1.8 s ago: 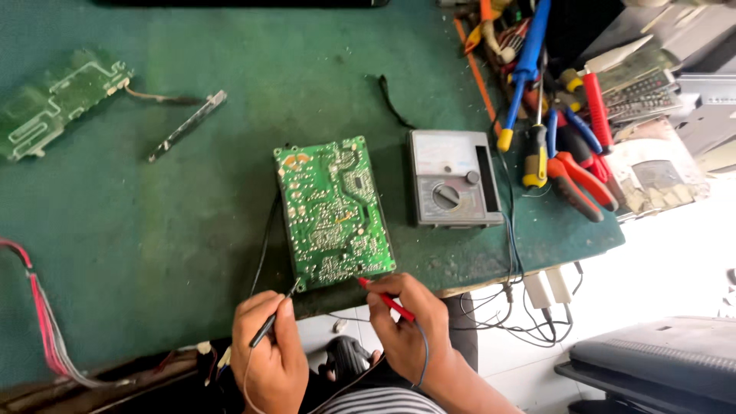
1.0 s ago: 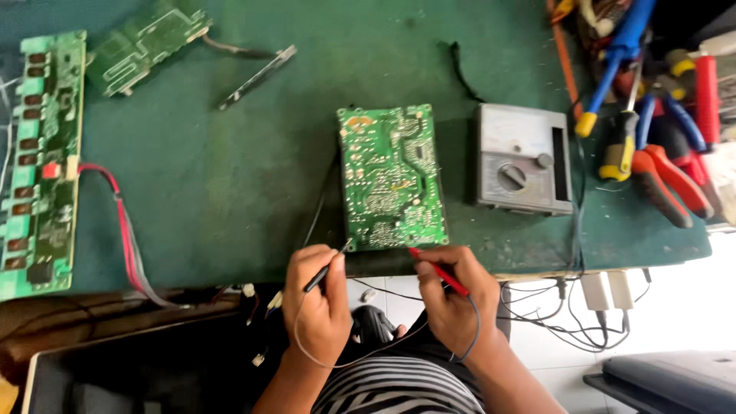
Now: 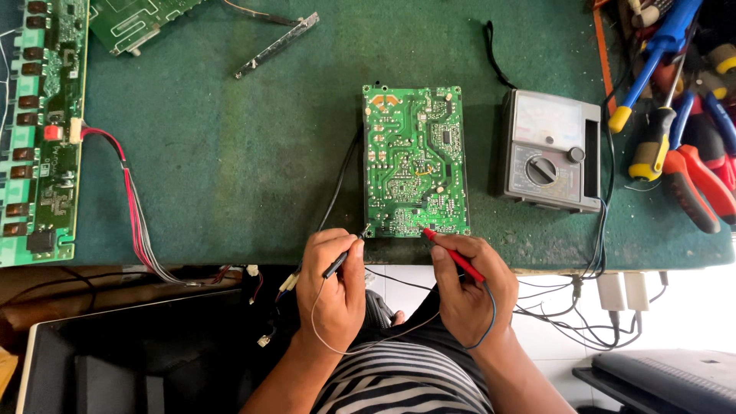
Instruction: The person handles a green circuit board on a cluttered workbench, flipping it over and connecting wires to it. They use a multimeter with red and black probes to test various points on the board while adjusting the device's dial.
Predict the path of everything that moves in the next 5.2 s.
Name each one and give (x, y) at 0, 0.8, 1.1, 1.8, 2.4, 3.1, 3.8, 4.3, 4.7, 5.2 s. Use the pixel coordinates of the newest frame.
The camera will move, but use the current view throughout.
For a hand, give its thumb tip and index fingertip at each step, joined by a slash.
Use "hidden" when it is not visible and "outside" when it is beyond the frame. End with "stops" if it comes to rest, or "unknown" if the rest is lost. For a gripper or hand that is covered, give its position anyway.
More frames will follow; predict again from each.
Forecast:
red multimeter probe: (455, 256) (457, 254) (458, 253) (458, 254) (593, 186) (584, 199) (584, 200) (546, 265) (467, 273) (454, 265)
gray analog multimeter: (553, 152) (553, 152) (553, 152) (553, 152) (554, 147) (540, 169) stops
right hand: (442, 253)/(442, 248) (444, 253)/(440, 245) (445, 252)/(441, 243) (444, 252)/(440, 247) (562, 188)/(567, 169) (540, 199)/(561, 191) (543, 200)/(564, 190) (547, 265)/(525, 238) (454, 271)/(454, 264) (441, 261)/(438, 258)

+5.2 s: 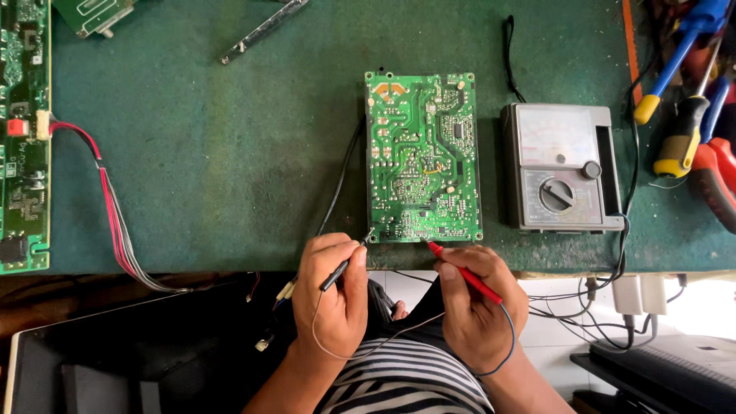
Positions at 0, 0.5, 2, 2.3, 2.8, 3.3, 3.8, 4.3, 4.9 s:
black multimeter probe: (337, 274) (337, 273) (338, 259) (336, 249) (335, 248) (336, 257) (336, 256) (332, 257) (331, 260)
red multimeter probe: (466, 274) (460, 269) (453, 263) (456, 266) (460, 264) stops

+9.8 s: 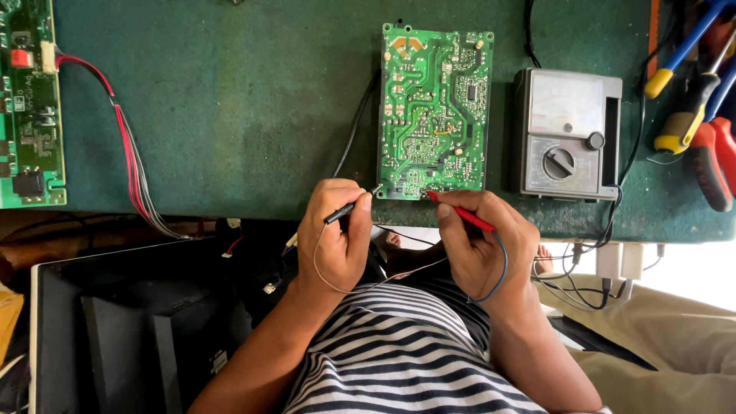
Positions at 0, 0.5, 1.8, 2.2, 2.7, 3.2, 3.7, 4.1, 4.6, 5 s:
right hand: (439, 209)/(439, 207) (439, 209)/(439, 209) (453, 216)/(448, 215) (452, 216)/(444, 211) (439, 212)/(436, 208) (441, 211)/(435, 207) stops

